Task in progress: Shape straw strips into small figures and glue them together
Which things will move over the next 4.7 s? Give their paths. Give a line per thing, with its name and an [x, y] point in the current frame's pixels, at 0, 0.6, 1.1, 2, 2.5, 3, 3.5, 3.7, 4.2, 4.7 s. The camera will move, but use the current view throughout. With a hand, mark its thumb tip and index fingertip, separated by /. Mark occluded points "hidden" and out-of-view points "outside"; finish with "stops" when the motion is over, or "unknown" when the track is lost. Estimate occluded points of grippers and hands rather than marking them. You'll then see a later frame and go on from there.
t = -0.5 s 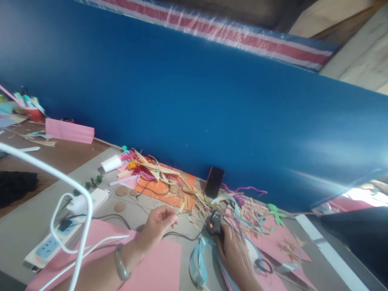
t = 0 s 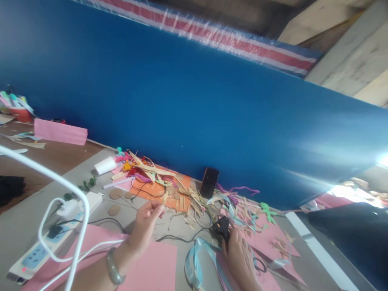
small straw figure: [165, 200] [178, 216] [178, 223] stops
left hand: [164, 206]/[163, 210] [173, 222]/[172, 228] [176, 225]/[175, 231] [177, 228]/[176, 232] [177, 229]/[176, 233] [177, 228]/[176, 232] [177, 228]/[176, 232] [177, 228]/[176, 233] [176, 229]/[177, 234] [176, 226]/[176, 231]
right hand: [229, 237]/[229, 228] [180, 231]/[181, 223] [179, 224]/[180, 225] [180, 224]/[184, 230] [181, 225]/[185, 233] [184, 226]/[185, 232] [179, 228]/[182, 232] [180, 228]/[182, 232] [181, 226]/[184, 233] [181, 228]/[180, 227]

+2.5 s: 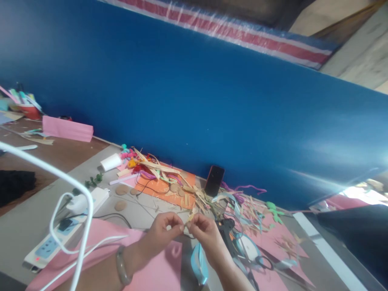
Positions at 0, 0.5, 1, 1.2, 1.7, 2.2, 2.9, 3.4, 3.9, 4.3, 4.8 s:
small straw figure: [187, 223] [187, 222] [185, 223] [186, 223] [185, 225] [185, 222] [169, 195] [166, 190] stops
left hand: [182, 226]/[181, 230] [183, 225]/[181, 229] [182, 225]/[181, 229] [182, 225]/[182, 230] [182, 226]/[183, 231] [182, 223]/[181, 228] [169, 201]/[169, 205] [164, 196]/[163, 199] [165, 196]/[164, 200] stops
right hand: [187, 223]/[191, 231] [189, 223]/[190, 229] [185, 225]/[188, 230] [185, 225]/[188, 230] [186, 223]/[189, 230] [186, 225]/[186, 224] [206, 217]/[206, 221] [183, 220]/[184, 231] [173, 219]/[168, 218] [168, 219]/[167, 220] [173, 216]/[172, 219]

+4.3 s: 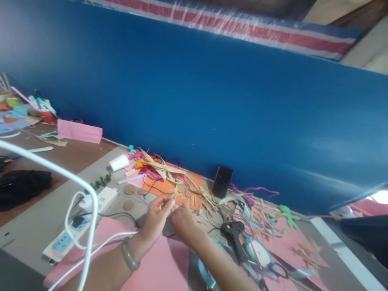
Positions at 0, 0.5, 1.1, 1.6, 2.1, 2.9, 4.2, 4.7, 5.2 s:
small straw figure: [175, 193] [174, 193] [174, 193] [179, 202] [182, 207] [182, 209] [182, 212] [185, 212] [187, 214]
left hand: [174, 200]/[173, 203] [175, 199]/[173, 203] [174, 199]/[173, 203] [178, 204]/[177, 208] [180, 209]/[179, 214] [181, 210]/[181, 213] [181, 212]/[180, 215] [183, 213]/[183, 216] [186, 217]/[183, 221]
right hand: [175, 220]/[173, 221] [180, 217]/[179, 221] [176, 220]/[173, 220] [184, 222]/[184, 227] [181, 215]/[181, 221] [183, 217]/[182, 224] [182, 218]/[180, 224] [188, 216]/[187, 214] [189, 216]/[188, 217]

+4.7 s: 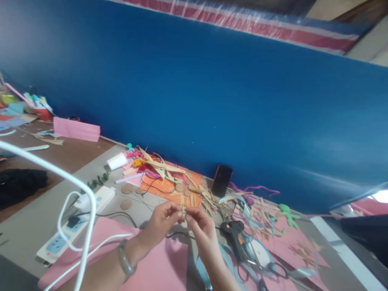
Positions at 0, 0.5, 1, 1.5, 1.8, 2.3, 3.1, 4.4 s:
right hand: [187, 216]/[186, 213] [188, 216]/[187, 216] [186, 214]/[188, 221] [187, 214]/[188, 223] [187, 215]/[188, 223] [188, 214]/[187, 221] [189, 213]/[190, 221] [190, 213]/[189, 217]

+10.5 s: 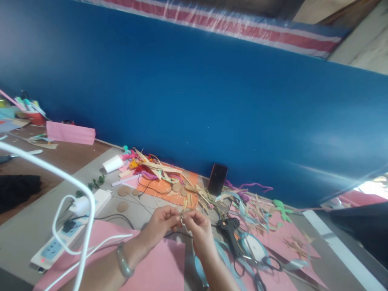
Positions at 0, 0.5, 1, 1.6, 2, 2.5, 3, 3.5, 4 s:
black hot glue gun: [230, 231] [230, 231] [230, 231] [230, 231] [230, 231] [230, 231] [230, 231] [249, 232] [205, 223]
right hand: [183, 214]/[186, 222] [185, 213]/[186, 221] [187, 209]/[187, 220] [187, 209]/[187, 221] [187, 208]/[185, 219] [215, 213]/[216, 213] [235, 242]/[235, 236] [245, 246]/[244, 237] [205, 232]/[208, 243]

